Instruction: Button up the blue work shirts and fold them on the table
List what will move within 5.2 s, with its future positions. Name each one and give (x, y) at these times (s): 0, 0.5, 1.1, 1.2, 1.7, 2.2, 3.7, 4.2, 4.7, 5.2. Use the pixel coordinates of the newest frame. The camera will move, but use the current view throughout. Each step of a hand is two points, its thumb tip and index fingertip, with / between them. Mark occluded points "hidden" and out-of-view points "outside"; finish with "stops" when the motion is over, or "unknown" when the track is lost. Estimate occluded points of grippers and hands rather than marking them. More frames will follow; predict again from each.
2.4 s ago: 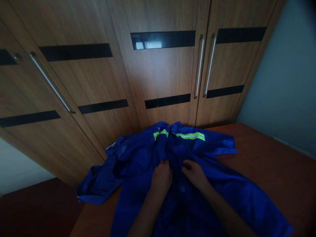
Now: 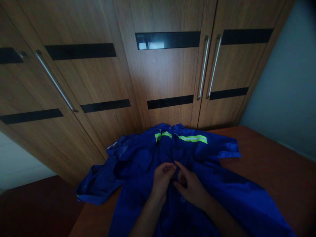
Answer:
left hand: (176, 167)/(175, 167) (179, 170)/(176, 167) (173, 171)/(176, 167) (171, 164)/(174, 160) (171, 158)/(172, 157) (173, 158)/(171, 157) (173, 152)/(174, 152) (174, 153)/(175, 153) stops
right hand: (176, 182)/(173, 163) (182, 167)/(181, 171) (181, 167)/(182, 171) (181, 162)/(180, 162) (183, 156)/(181, 153) (181, 152)/(180, 151) (176, 154)/(176, 153) (177, 153)/(177, 151) (177, 155)/(174, 152) (178, 156)/(175, 156)

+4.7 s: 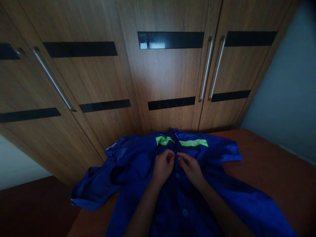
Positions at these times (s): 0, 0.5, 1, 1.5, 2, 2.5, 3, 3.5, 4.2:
left hand: (173, 157)/(176, 157) (174, 157)/(175, 158) (175, 160)/(176, 158) (176, 160)/(176, 157) (175, 164)/(178, 165) (175, 153)/(179, 150) (170, 156)/(173, 155) (173, 152)/(175, 151) (175, 148)/(174, 148)
right hand: (178, 158)/(175, 155) (179, 160)/(176, 159) (180, 156)/(179, 159) (180, 155)/(179, 158) (180, 155)/(180, 161) (181, 149)/(180, 150) (184, 148)/(182, 149) (185, 147)/(184, 145) (179, 152)/(180, 148)

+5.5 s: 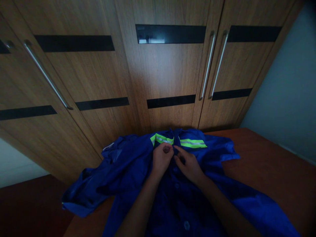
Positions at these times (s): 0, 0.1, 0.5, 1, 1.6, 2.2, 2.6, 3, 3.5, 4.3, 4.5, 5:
left hand: (172, 149)/(173, 149) (173, 150)/(173, 150) (176, 151)/(177, 150) (177, 157)/(181, 156) (179, 152)/(181, 152) (170, 148)/(168, 147) (171, 148)/(169, 144) (173, 146)/(172, 150) (168, 149)/(171, 147) (173, 150)/(176, 149) (175, 150)/(178, 150) (175, 147)/(175, 147)
right hand: (176, 157)/(173, 147) (178, 154)/(175, 148) (181, 149)/(181, 152) (181, 153)/(183, 158) (182, 150)/(181, 145) (176, 152)/(175, 146) (175, 156)/(172, 150) (174, 157)/(173, 153) (179, 151)/(179, 149) (177, 153)/(178, 147) (177, 153)/(178, 147) (175, 157)/(174, 146)

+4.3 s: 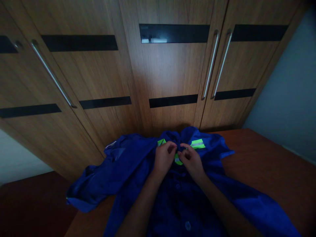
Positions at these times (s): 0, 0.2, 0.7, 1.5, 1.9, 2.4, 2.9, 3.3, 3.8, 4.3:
left hand: (175, 149)/(178, 148) (176, 149)/(179, 150) (177, 146)/(176, 147) (179, 152)/(179, 151) (178, 156)/(181, 157) (171, 141)/(171, 140) (168, 136)/(168, 133) (155, 112)/(157, 108) (158, 123)/(155, 118) (145, 151)/(143, 148)
right hand: (179, 152)/(179, 147) (179, 152)/(180, 146) (177, 156)/(175, 145) (183, 148)/(182, 151) (183, 143)/(184, 148) (186, 131)/(184, 131) (199, 140)/(199, 137) (201, 111)/(202, 116) (183, 116)/(182, 116) (175, 145)/(176, 147)

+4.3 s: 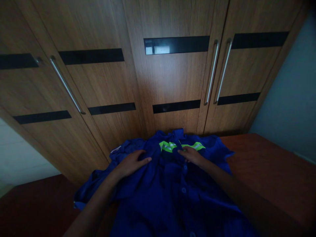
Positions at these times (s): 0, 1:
blue work shirt with neon reflective stripes: (184, 194) (184, 200)
left hand: (150, 157)/(148, 153) (173, 200)/(178, 188)
right hand: (179, 151)/(180, 152) (182, 179)/(178, 171)

